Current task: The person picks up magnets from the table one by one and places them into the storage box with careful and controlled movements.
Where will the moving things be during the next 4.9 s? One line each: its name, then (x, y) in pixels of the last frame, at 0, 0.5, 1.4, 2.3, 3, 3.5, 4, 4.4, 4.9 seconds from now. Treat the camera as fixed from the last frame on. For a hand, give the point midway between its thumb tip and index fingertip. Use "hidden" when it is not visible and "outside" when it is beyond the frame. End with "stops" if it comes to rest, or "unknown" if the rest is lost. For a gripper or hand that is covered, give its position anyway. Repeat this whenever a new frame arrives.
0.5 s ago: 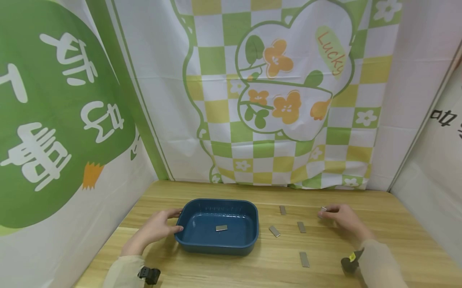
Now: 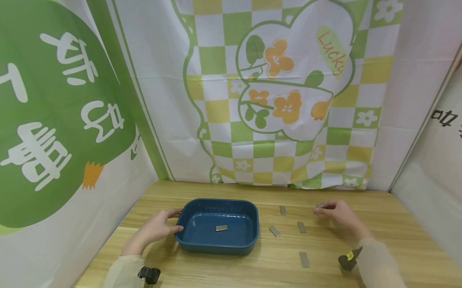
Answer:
small silver rectangular magnet: (318, 210) (312, 207) (300, 205) (288, 203) (278, 203) (269, 202) (260, 203) (254, 202) (247, 203)
right hand: (308, 208) (302, 205) (292, 204) (280, 204) (269, 203) (261, 202) (252, 202) (245, 202) (240, 202)

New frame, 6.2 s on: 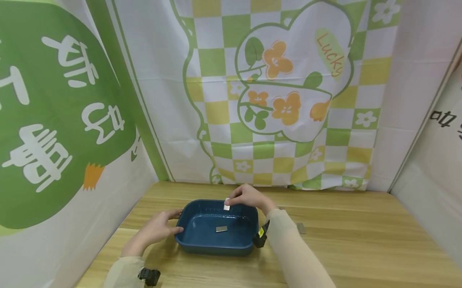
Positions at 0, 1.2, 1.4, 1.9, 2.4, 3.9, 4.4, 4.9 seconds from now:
small silver rectangular magnet: (227, 204) (222, 208) (221, 208) (222, 214) (219, 231) stops
right hand: (220, 202) (216, 204) (217, 206) (219, 208) (221, 204) (241, 201) (253, 202) (263, 205)

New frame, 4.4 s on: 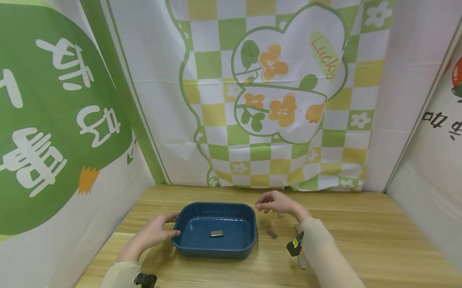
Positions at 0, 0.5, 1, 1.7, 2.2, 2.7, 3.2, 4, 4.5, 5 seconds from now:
right hand: (250, 204) (260, 207) (268, 209) (280, 213) (286, 217) (289, 220) (291, 224) stops

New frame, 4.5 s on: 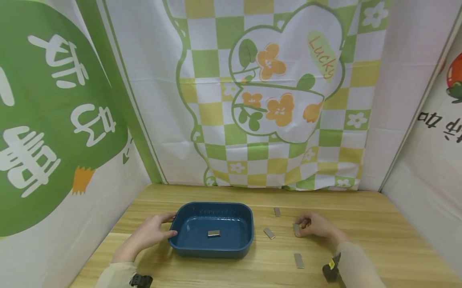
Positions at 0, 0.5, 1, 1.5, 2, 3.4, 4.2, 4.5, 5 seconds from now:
small silver rectangular magnet: (297, 230) (297, 229) (298, 228) (298, 227) (298, 227) (290, 220) (283, 214) (278, 212) (272, 209)
right hand: (288, 226) (288, 226) (288, 226) (289, 224) (289, 222) (283, 215) (275, 210) (271, 208) (265, 206)

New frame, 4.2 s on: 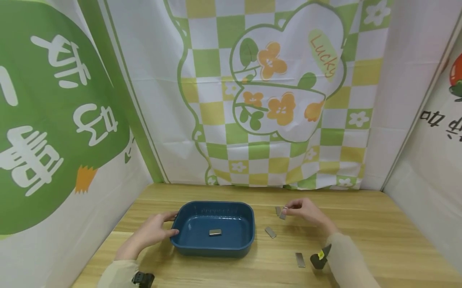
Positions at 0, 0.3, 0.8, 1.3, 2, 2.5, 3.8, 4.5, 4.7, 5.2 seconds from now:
small silver rectangular magnet: (284, 213) (279, 211) (273, 209) (266, 208) (260, 207) (254, 206) (237, 208) (230, 209) (228, 210) (226, 212)
right hand: (276, 209) (272, 207) (266, 206) (259, 204) (253, 204) (247, 203) (230, 204) (224, 205) (222, 205) (220, 208)

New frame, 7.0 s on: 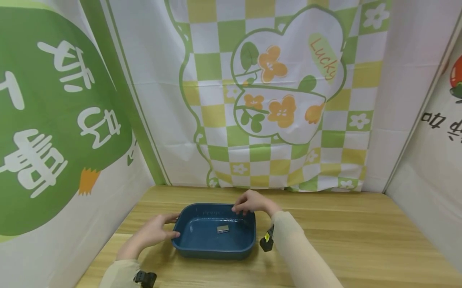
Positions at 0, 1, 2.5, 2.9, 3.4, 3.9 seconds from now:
right hand: (227, 208) (239, 206) (264, 216) (272, 219) (279, 223) (285, 230)

